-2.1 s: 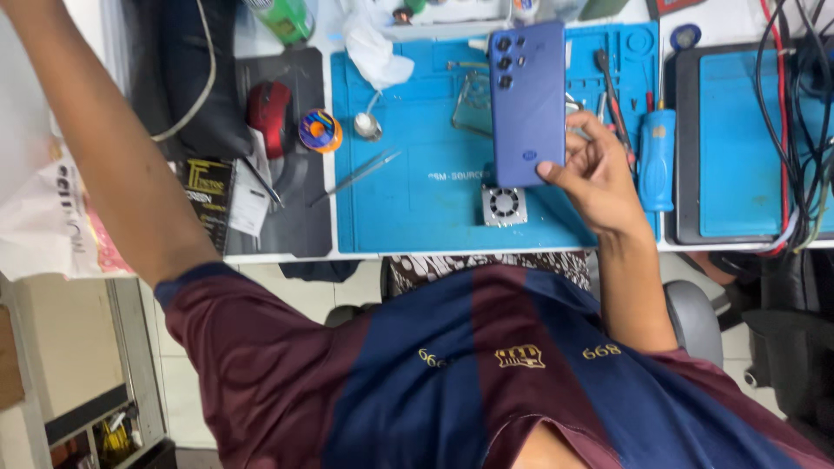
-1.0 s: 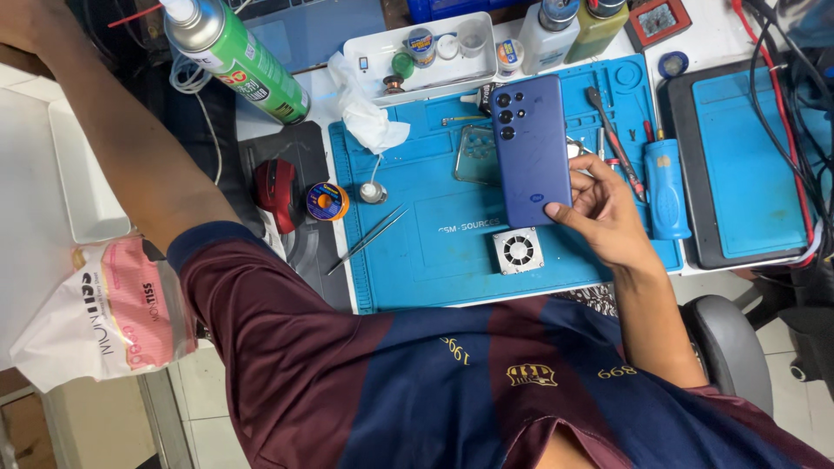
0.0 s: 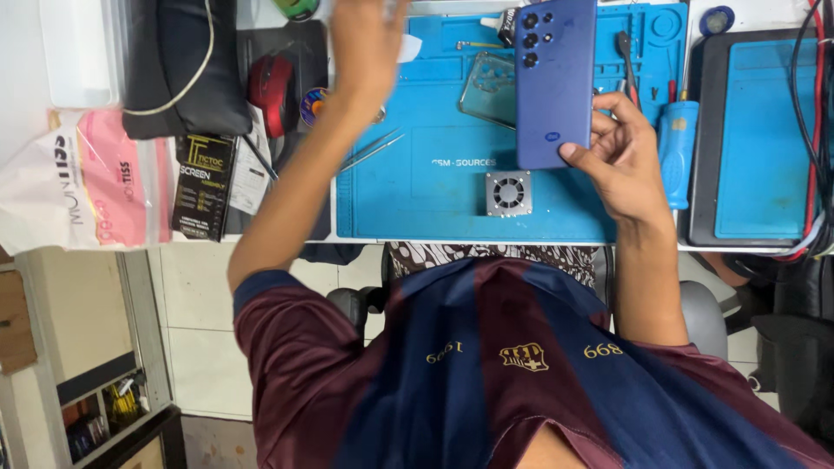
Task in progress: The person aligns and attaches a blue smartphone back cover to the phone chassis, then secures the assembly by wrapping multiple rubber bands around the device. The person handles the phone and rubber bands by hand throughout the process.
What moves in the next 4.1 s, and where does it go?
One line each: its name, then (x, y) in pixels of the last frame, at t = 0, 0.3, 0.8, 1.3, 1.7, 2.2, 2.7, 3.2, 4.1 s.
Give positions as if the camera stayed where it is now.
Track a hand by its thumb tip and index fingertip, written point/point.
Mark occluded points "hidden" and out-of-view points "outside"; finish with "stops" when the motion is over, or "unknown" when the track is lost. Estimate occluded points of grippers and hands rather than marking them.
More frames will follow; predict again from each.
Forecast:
blue smartphone: (555, 83) (545, 94) (460, 91) (424, 101) (452, 111) (458, 109) (433, 105) (471, 116) (509, 102)
bunch of yellow rubber bands: hidden (453, 51) hidden hidden hidden hidden (473, 56) stops
yellow rubber band: hidden hidden hidden hidden hidden hidden (471, 55) (543, 30) (538, 100)
left hand: (423, 13)/(416, 1) (448, 66)/(457, 54) (393, 71)/(476, 45) (401, 91)/(442, 67) (471, 120)/(469, 81) (472, 124)/(475, 91) (450, 113)/(442, 82) (490, 116)/(477, 94) (532, 107)/(511, 74)
right hand: (563, 149)/(583, 111) (557, 155)/(574, 119) (514, 119)/(498, 105) (472, 74)/(465, 63) (469, 63)/(466, 55) (481, 52)/(478, 44) (481, 47)/(475, 37) (568, 11)/(553, 17) (525, 180)/(559, 82)

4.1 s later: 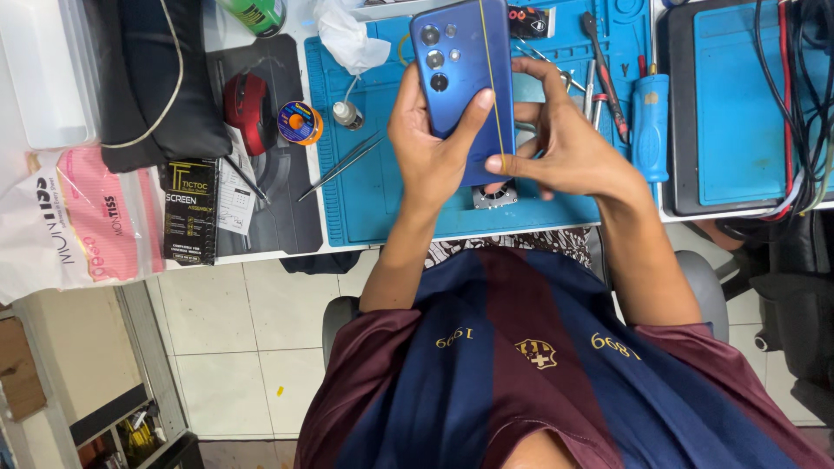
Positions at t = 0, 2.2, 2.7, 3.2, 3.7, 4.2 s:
blue smartphone: (464, 91) (402, 102) (394, 101) (394, 101) (396, 102) (386, 101)
small square lamp with cooling fan: (494, 193) hidden hidden (597, 12) stops
yellow rubber band: (493, 86) (419, 95) (408, 94) (410, 94) (411, 95) (399, 94)
left hand: (486, 93)/(460, 63) (355, 96)/(402, 57) (344, 97)/(390, 56) (345, 95)/(391, 56) (348, 95)/(394, 56) (337, 100)/(378, 57)

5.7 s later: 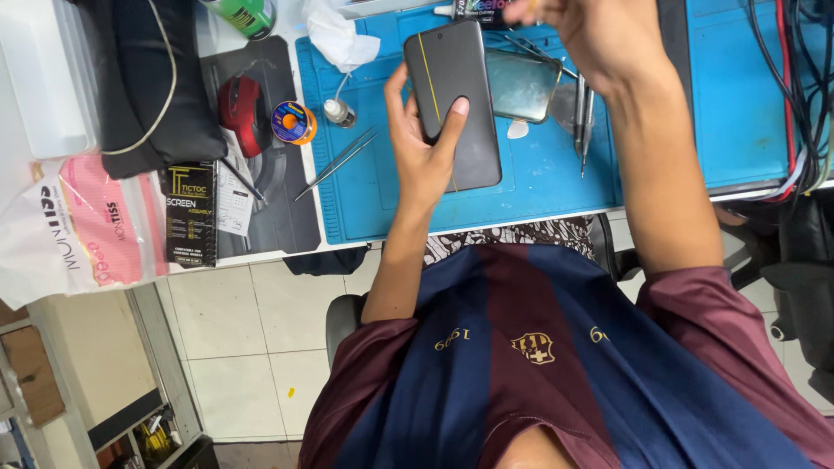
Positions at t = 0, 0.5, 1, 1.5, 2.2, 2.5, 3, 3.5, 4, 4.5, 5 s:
blue smartphone: (453, 107) (490, 109) (459, 84) (436, 74) (364, 106) (361, 97) (380, 94) (423, 101) (461, 139) (463, 157) (453, 139)
yellow rubber band: (431, 86) (470, 98) (434, 78) (423, 95) (377, 97) (375, 89) (396, 88) (442, 101) (468, 148) (470, 172) (467, 146)
yellow rubber band: (532, 9) (516, 56) (477, 76) (439, 76) (349, 115) (345, 108) (362, 104) (407, 107) (456, 143) (456, 160) (428, 141)
yellow rubber band: hidden hidden hidden hidden hidden hidden hidden hidden (480, 95) (488, 137) (472, 116)
left hand: (463, 103)/(415, 59) (498, 118)/(448, 61) (468, 88)/(410, 48) (415, 80)/(406, 47) (312, 107)/(350, 52) (314, 99)/(353, 41) (327, 90)/(386, 40) (378, 80)/(448, 55) (450, 110)/(487, 150) (476, 126)/(492, 172) (406, 98)/(489, 116)
right hand: outside (492, 97)/outside (486, 163)/(509, 91) (488, 150)/(521, 107) (431, 85)/(424, 57) (426, 78)/(429, 71) (426, 56)/(425, 56) outside (499, 135)/outside (500, 171)/(481, 9) (556, 98)/(573, 7)

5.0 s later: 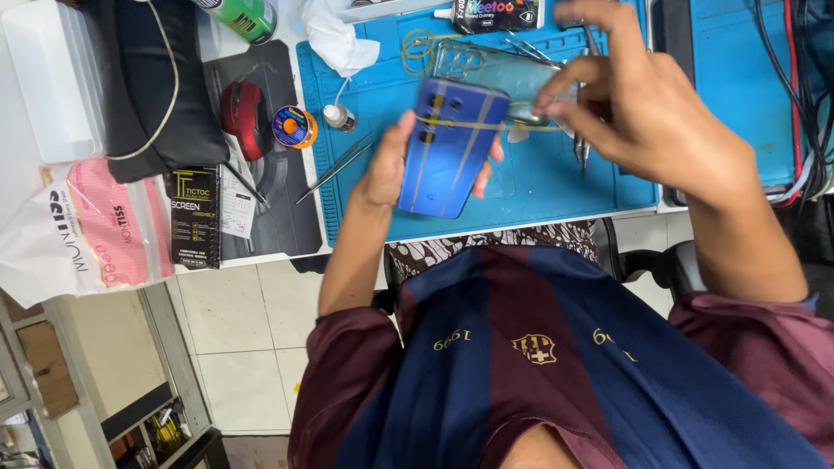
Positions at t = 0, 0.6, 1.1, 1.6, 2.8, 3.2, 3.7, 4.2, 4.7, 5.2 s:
blue smartphone: (451, 147) (472, 143) (494, 155) (472, 191) (452, 181) (345, 71) (360, 78) (442, 103) (469, 155) (478, 145)
yellow rubber band: (465, 154) (497, 137) (489, 173) (483, 204) (463, 196) (365, 65) (382, 72) (450, 108) (465, 132) (482, 160)
yellow rubber band: (426, 150) (455, 157) (457, 173) (459, 188) (434, 172) (329, 81) (348, 90) (435, 106) (450, 127) (468, 152)
yellow rubber band: (469, 125) (473, 120) (532, 123) (498, 162) (483, 153) (317, 16) (333, 22) (461, 58) (482, 82) (507, 112)
yellow rubber band: hidden hidden hidden hidden hidden hidden hidden hidden (461, 141) (472, 158)
left hand: (403, 108)/(488, 123) (409, 143)/(509, 111) (492, 146)/(512, 146) (474, 144)/(507, 194) (446, 125)/(496, 179) (296, 59)/(358, 20) (318, 76)/(371, 34) (416, 98)/(469, 104) (463, 130)/(478, 165) (446, 157)/(469, 89)
right hand: (555, 105)/(569, 14) (596, 115)/outside (497, 117)/(509, 110) (525, 221)/(491, 130) (544, 182)/(507, 86) (461, 65)/(456, 55) (427, 43)/(426, 36) outside (481, 173)/(424, 41) (504, 144)/outside

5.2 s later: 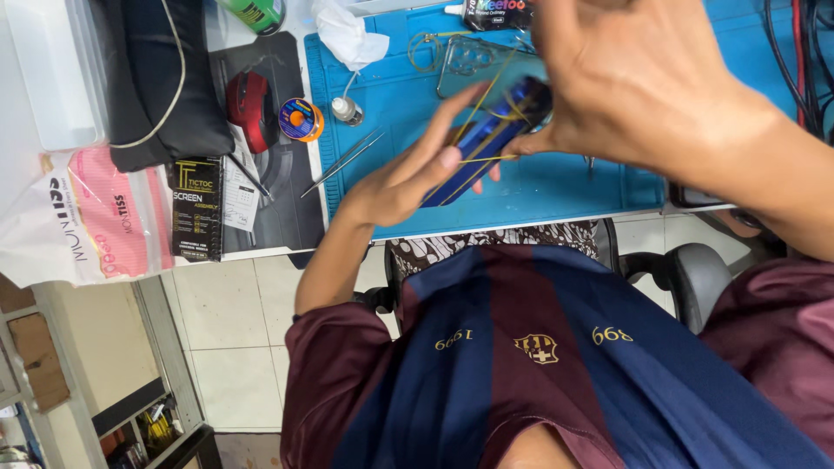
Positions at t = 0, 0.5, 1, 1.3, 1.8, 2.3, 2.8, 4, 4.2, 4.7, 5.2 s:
blue smartphone: (485, 143) (414, 88) (470, 105) (491, 123) (493, 129) (496, 136) (500, 133) (477, 130) (482, 138) (486, 138) (499, 172)
yellow rubber band: (489, 159) (440, 83) (499, 100) (492, 144) (502, 138) (512, 133) (521, 128) (492, 135) (495, 144) (499, 145) (504, 192)
yellow rubber band: (474, 150) (393, 95) (452, 122) (477, 132) (486, 123) (495, 116) (503, 109) (451, 128) (456, 134) (461, 133) (478, 172)
yellow rubber band: (515, 111) (394, 33) (460, 72) (512, 87) (519, 96) (526, 105) (532, 113) (482, 86) (490, 97) (498, 98) hidden
yellow rubber band: (480, 156) (430, 123) (488, 120) (491, 136) (488, 141) (491, 145) (497, 131) (472, 136) (476, 147) (481, 147) (499, 170)
left hand: (454, 155)/(476, 87) (359, 110)/(440, 56) (414, 138)/(494, 88) (449, 146)/(508, 124) (473, 154)/(490, 142) (493, 161)/(496, 139) (513, 160)/(479, 92) (425, 109)/(505, 120) (431, 111)/(509, 127) (436, 113)/(509, 135) (460, 124)/(519, 172)
right hand: (510, 143)/outside (536, 137)/outside (504, 106)/outside (512, 98)/outside (495, 111)/(494, 100) (504, 125)/(493, 118) (534, 42)/(527, 43) (510, 154)/(514, 45) (519, 147)/(524, 56) (527, 150)/(541, 72) (538, 208)/(468, 121)

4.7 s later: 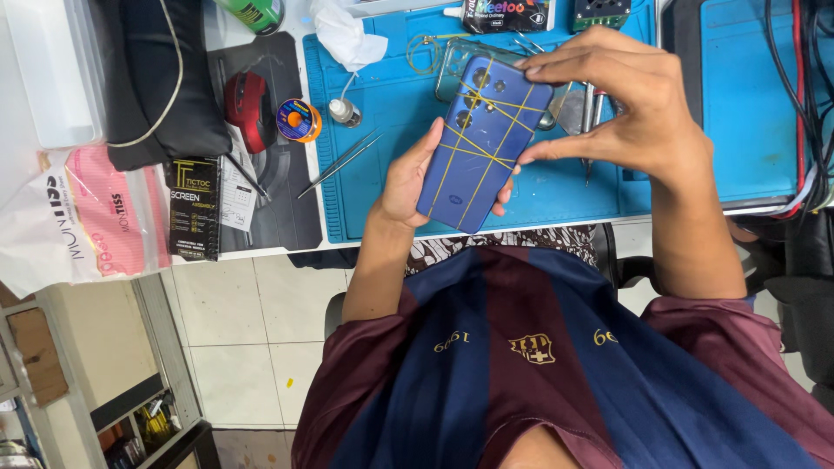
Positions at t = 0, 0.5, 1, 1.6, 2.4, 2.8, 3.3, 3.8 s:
blue smartphone: (485, 143) (497, 177) (495, 178) (487, 177) (487, 175) (487, 175) (485, 178) (441, 171)
yellow rubber band: (498, 151) (502, 198) (499, 194) (492, 195) (492, 192) (492, 191) (490, 194) (448, 184)
yellow rubber band: (460, 138) (476, 177) (480, 171) (475, 171) (474, 165) (474, 164) (473, 166) (431, 161)
yellow rubber band: (496, 104) hidden hidden hidden hidden (535, 171) (533, 173) (477, 141)
yellow rubber band: (480, 152) (497, 176) (493, 178) (486, 180) (488, 176) (491, 173) (490, 173) (445, 167)
left hand: (435, 118)/(508, 140) (459, 129)/(517, 177) (472, 141)/(502, 154) (462, 142)/(505, 138) (466, 134)/(493, 192) (471, 130)/(502, 187) (470, 133)/(503, 188) (419, 133)/(466, 171)
right hand: (525, 157)/(540, 80) (536, 214)/(467, 128) (526, 201)/(501, 135) (510, 212)/(493, 132) (520, 209)/(490, 122) (522, 200)/(494, 125) (518, 207)/(492, 128) (517, 110)/(517, 58)

